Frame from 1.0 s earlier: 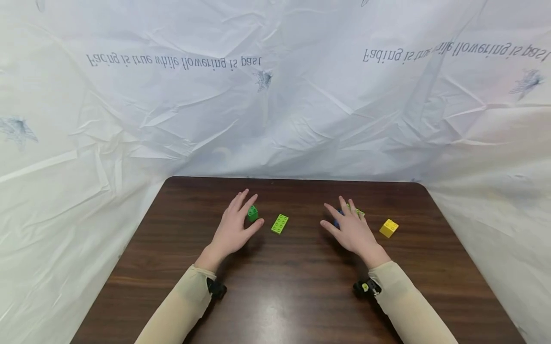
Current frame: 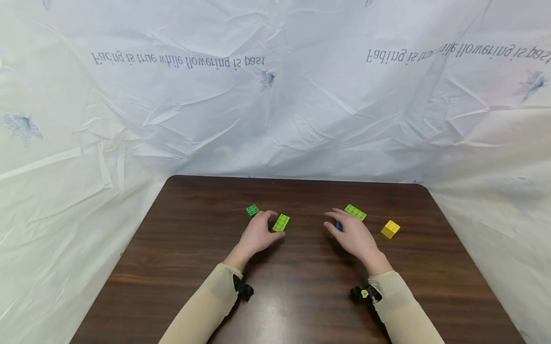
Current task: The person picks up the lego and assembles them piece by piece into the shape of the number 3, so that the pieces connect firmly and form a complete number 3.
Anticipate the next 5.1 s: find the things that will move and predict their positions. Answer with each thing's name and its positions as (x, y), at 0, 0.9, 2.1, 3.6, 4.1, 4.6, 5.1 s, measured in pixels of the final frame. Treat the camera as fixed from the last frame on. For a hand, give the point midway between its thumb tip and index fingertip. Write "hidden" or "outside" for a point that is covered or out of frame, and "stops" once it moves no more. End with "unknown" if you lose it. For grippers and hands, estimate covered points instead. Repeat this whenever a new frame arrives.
lime green flat lego plate: (282, 223) (283, 224) (286, 234) stops
left hand: (282, 226) (282, 230) (282, 236) stops
right hand: (327, 220) (325, 221) (327, 222) (397, 222) (398, 230) stops

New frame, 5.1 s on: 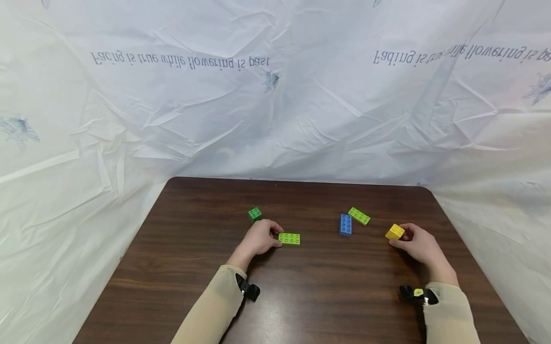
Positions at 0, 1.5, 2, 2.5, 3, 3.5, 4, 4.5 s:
yellow square lego brick: (395, 232) (393, 230) (379, 228) (362, 230) (343, 233) (327, 236) (317, 239) (312, 237)
right hand: (402, 237) (398, 235) (383, 233) (365, 234) (344, 237) (328, 241) (319, 244) (312, 242)

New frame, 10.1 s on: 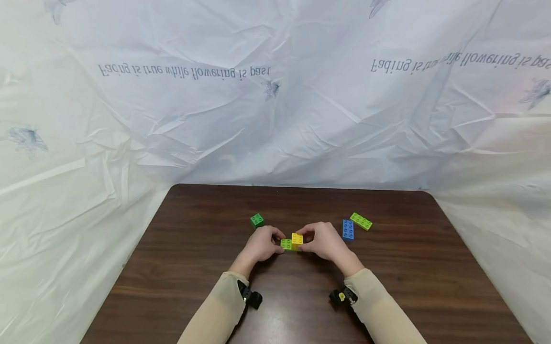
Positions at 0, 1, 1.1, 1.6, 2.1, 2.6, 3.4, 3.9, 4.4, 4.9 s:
right hand: (299, 244) (299, 244) (300, 244) (300, 244) (300, 245) (302, 246) (306, 244) (315, 240) (327, 238) (341, 234)

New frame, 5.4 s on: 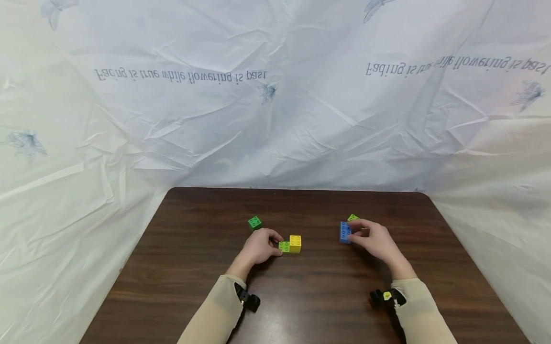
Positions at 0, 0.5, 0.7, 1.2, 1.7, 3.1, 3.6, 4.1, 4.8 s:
blue rectangular lego brick: (345, 232) (344, 231) (344, 231) (341, 230) (341, 231) (342, 234) (342, 234) (338, 233) (323, 235)
right hand: (352, 232) (352, 234) (352, 234) (346, 235) (348, 237) (353, 242) (352, 241) (348, 239) (333, 240)

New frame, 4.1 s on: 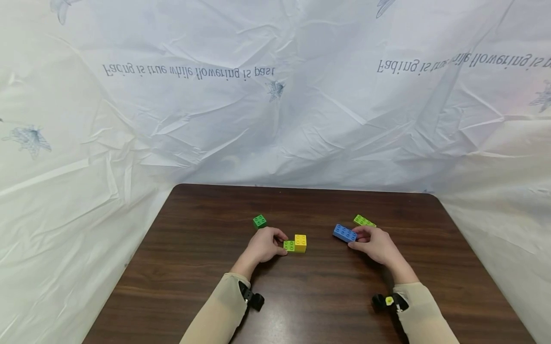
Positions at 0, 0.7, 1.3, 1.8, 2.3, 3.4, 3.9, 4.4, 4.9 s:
blue rectangular lego brick: (345, 234) (330, 236) (319, 232) (308, 231) (305, 232) (299, 234) stops
right hand: (354, 240) (339, 241) (327, 238) (316, 237) (312, 238) (307, 240) stops

